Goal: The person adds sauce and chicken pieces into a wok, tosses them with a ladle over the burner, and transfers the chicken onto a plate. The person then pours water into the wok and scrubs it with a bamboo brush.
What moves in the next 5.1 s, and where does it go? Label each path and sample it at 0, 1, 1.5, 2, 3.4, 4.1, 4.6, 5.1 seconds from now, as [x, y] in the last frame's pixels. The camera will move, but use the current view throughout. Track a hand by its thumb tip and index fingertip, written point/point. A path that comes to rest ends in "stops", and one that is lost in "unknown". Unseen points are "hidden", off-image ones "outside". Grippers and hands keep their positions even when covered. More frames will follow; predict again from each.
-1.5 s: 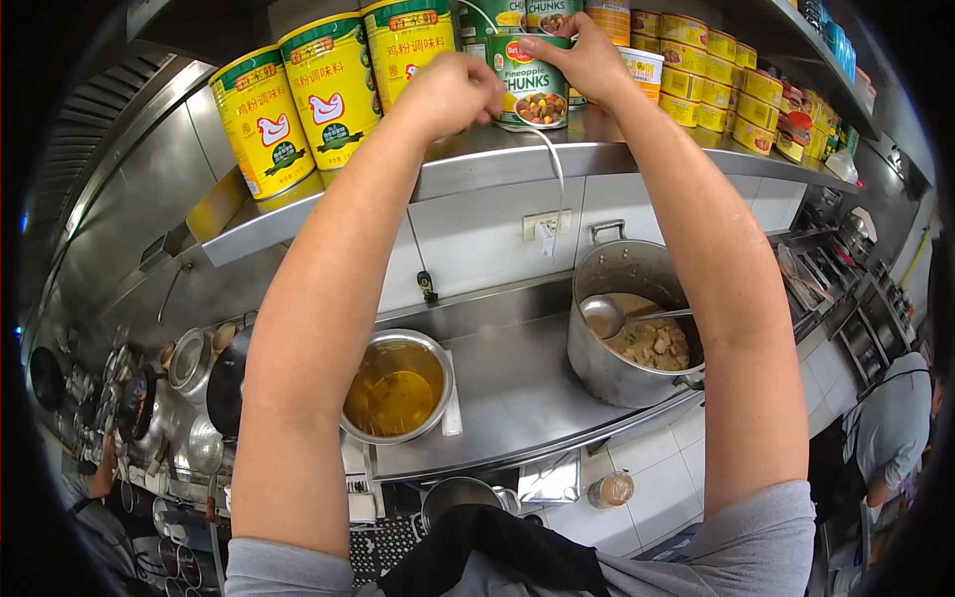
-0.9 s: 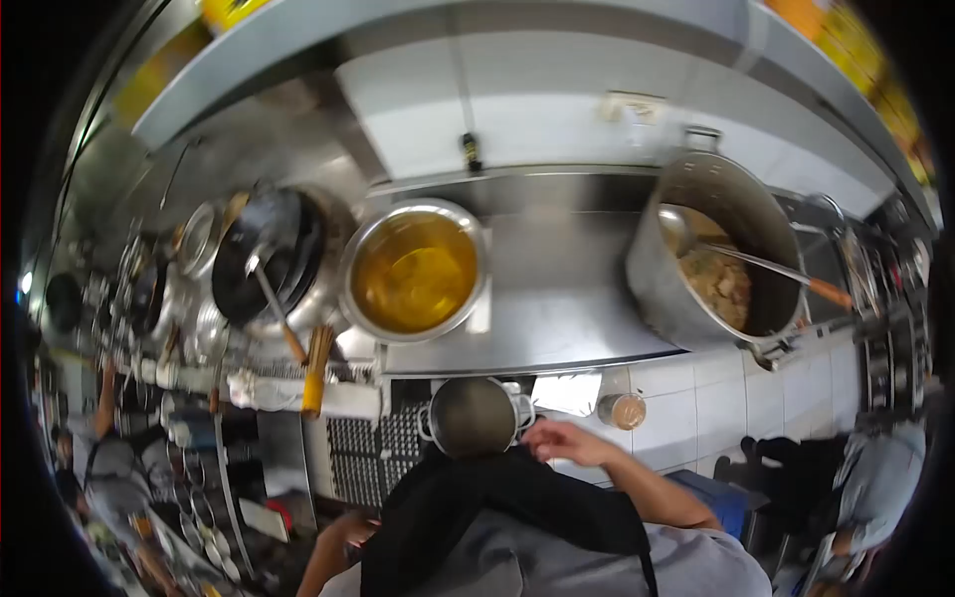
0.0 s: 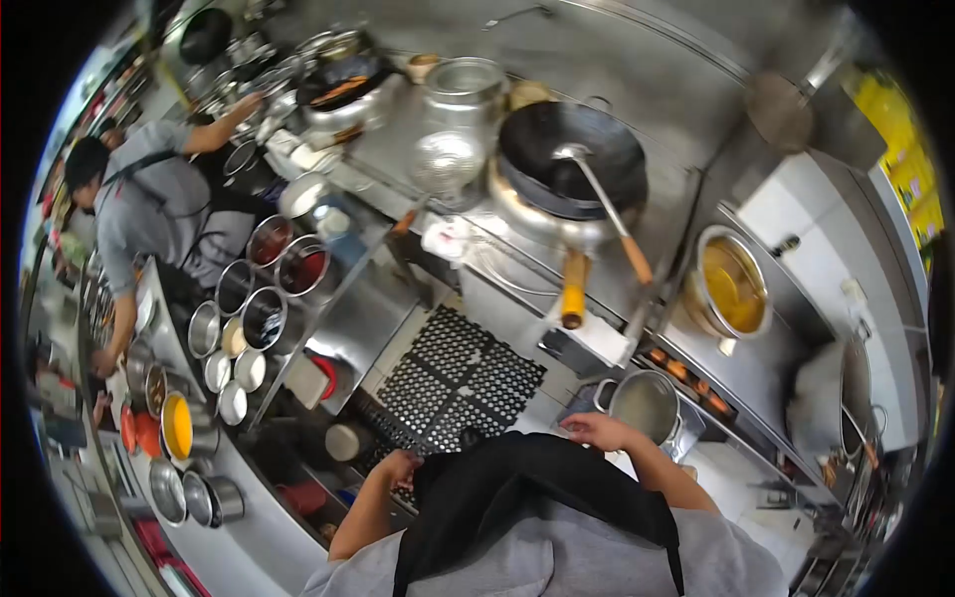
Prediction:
right hand: [571, 434]/[563, 421] [277, 556]/[234, 518] outside [301, 107]/[354, 155] [129, 342]/[131, 342] [129, 358]/[135, 357] [127, 348]/[128, 345] [152, 314]/[157, 309]

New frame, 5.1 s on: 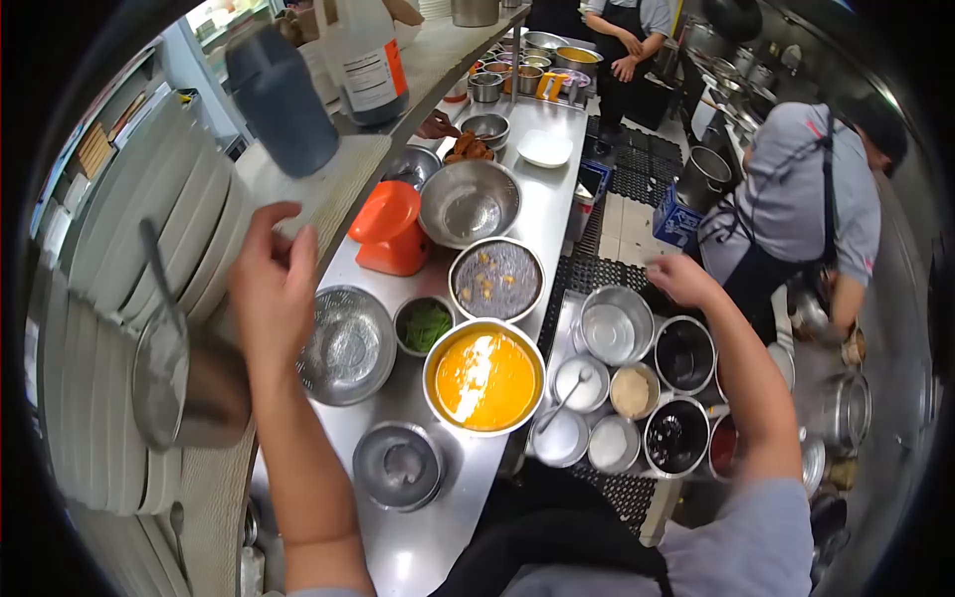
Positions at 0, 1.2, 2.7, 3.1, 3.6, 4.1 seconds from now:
long steel ladle with wooden handle: outside outside [807, 594] hidden hidden hidden
left hand: [308, 234]/[295, 213] [657, 586]/[663, 575] [765, 551]/[764, 559] [733, 553]/[729, 562] [741, 536]/[738, 544] [747, 561]/[744, 569]
right hand: [650, 275]/[652, 275] outside outside unknown

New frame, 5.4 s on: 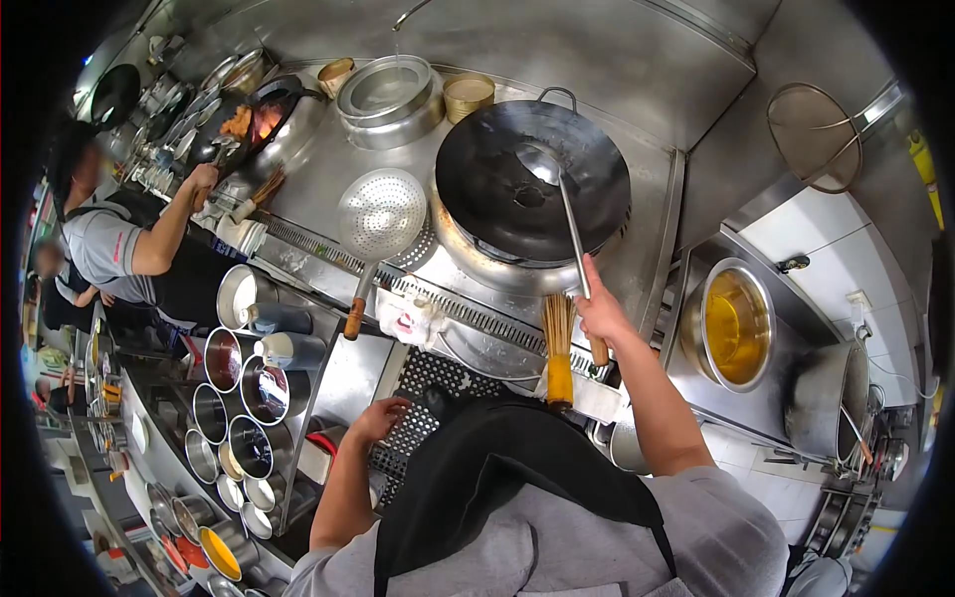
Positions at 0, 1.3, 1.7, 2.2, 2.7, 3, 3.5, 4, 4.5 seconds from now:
long steel ladle with wooden handle: [573, 239] [649, 354] [629, 358] [660, 325] [378, 366] [302, 468] [292, 531] [303, 500] [390, 397]
black wok: [531, 181] [541, 154] [537, 164] [527, 181] stops
clear plastic sauce cup: hidden hidden hidden hidden outside outside outside outside [207, 562]
left hand: [393, 425]/[408, 407] [529, 207]/[524, 204] [528, 230]/[526, 226] [396, 369]/[403, 358] outside outside outside outside [212, 591]/[204, 587]
right hand: [578, 300]/[590, 259] [616, 417]/[648, 385] [600, 421]/[630, 393] [624, 408]/[649, 383] [475, 431]/[456, 403] [404, 515]/[391, 491] [365, 572]/[360, 544] [391, 553]/[381, 522] [479, 488]/[462, 455]

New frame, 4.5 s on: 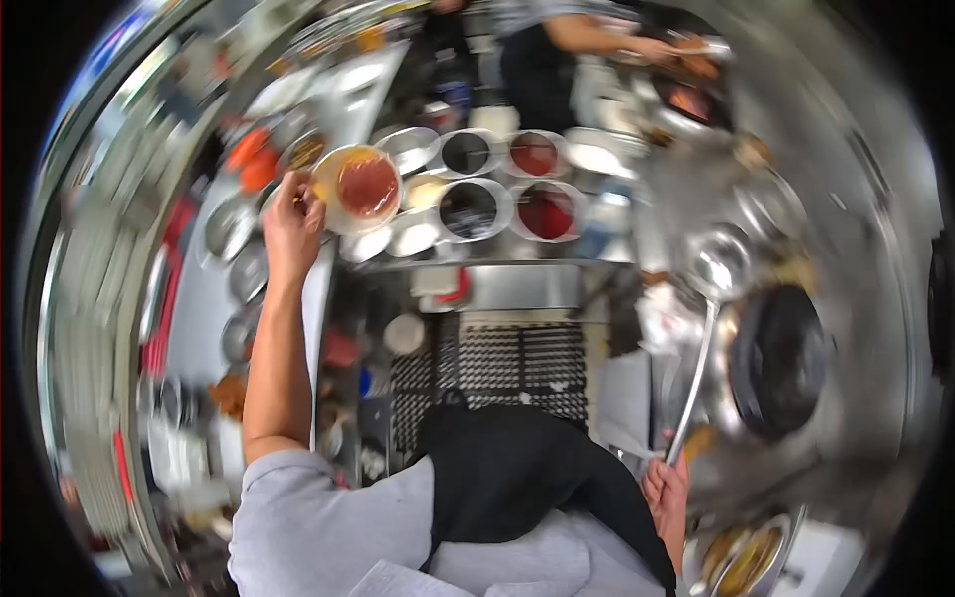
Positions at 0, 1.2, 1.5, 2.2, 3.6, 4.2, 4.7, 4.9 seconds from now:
long steel ladle with wooden handle: [703, 355] [802, 406] [802, 399] [790, 403] [788, 417] [779, 416] [771, 409] [768, 411]
clear plastic sauce cup: [358, 188] [789, 316] [796, 316] [815, 337] [799, 260] [796, 265] [626, 224] [405, 251]
left hand: [311, 201]/[311, 187] [825, 327]/[823, 323] [831, 332]/[828, 329] [844, 348]/[843, 346] [813, 238]/[819, 239] [805, 240]/[817, 241] [613, 213]/[618, 195] [375, 268]/[371, 248]
right hand: [661, 463]/[668, 434] [780, 433]/[782, 420] [782, 420]/[784, 409] [775, 416]/[771, 412] [754, 434]/[776, 434] [743, 443]/[766, 439] [740, 458]/[763, 431] [726, 439]/[746, 408]

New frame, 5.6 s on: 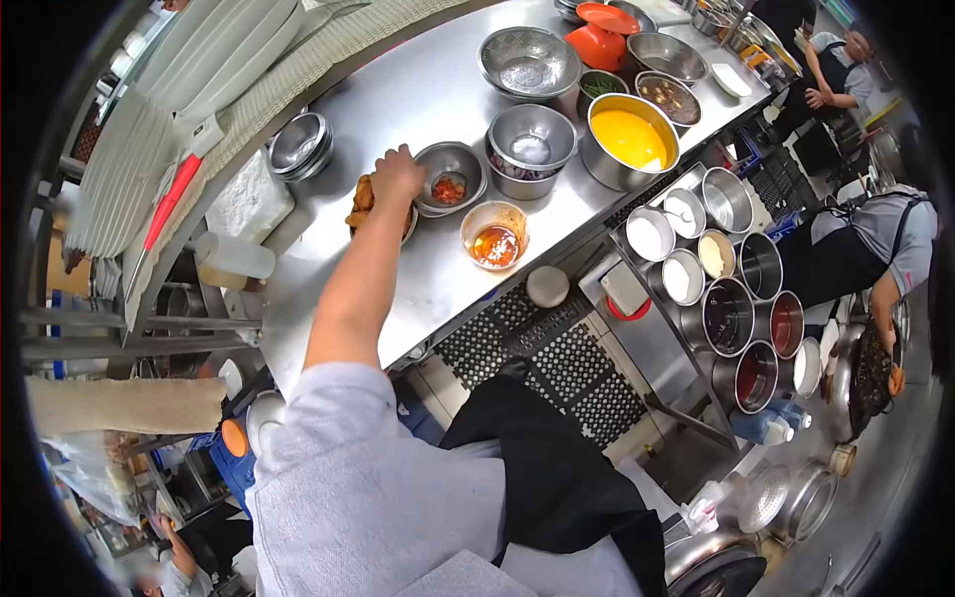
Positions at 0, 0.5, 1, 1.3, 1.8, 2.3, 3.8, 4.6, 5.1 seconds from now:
steel bowl for chopped chili: [446, 178] [517, 124] outside outside outside [777, 573] [747, 501] [504, 377] [336, 322]
chopped red chili: [448, 190] [518, 133] outside outside hidden hidden hidden hidden hidden
left hand: [415, 163]/[404, 154] [482, 128]/[486, 104] [757, 581]/[776, 588] outside [748, 596]/outside [763, 566]/[777, 551] [734, 512]/[741, 503] [493, 416]/[501, 392] [310, 282]/[303, 273]
right hand: [653, 515]/[671, 499] outside outside outside outside outside [592, 577]/[600, 572] [561, 549]/[581, 538] [599, 519]/[609, 496]

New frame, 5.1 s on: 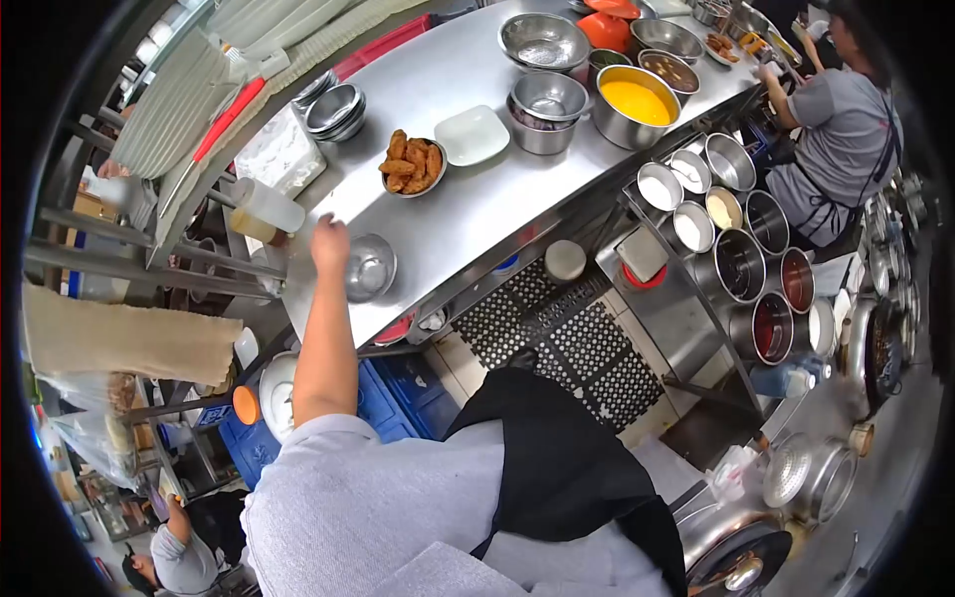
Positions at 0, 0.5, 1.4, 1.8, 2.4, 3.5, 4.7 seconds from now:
long steel ladle with wooden handle: [717, 595] [735, 580] outside [710, 593] [703, 590] outside [692, 596]
steel bowl for fried chicken: [413, 167] [414, 176] [789, 526] [767, 580] [805, 534] hidden hidden
fried chicken pieces: [410, 163] [410, 172] [791, 506] [738, 572] [731, 568] stops
white cloth with red print: [733, 472] [733, 472] [733, 472] [733, 472] [733, 472] [733, 472] [739, 540]
left hand: [341, 222]/[334, 215] [381, 182]/[388, 178] [805, 512]/[803, 512] [766, 571]/[769, 572] [809, 518]/[810, 516] [603, 238]/[594, 238] [757, 550]/[745, 555]
right hand: [624, 476]/[634, 452] [722, 571]/[734, 562] outside outside [688, 579]/[687, 592] outside outside

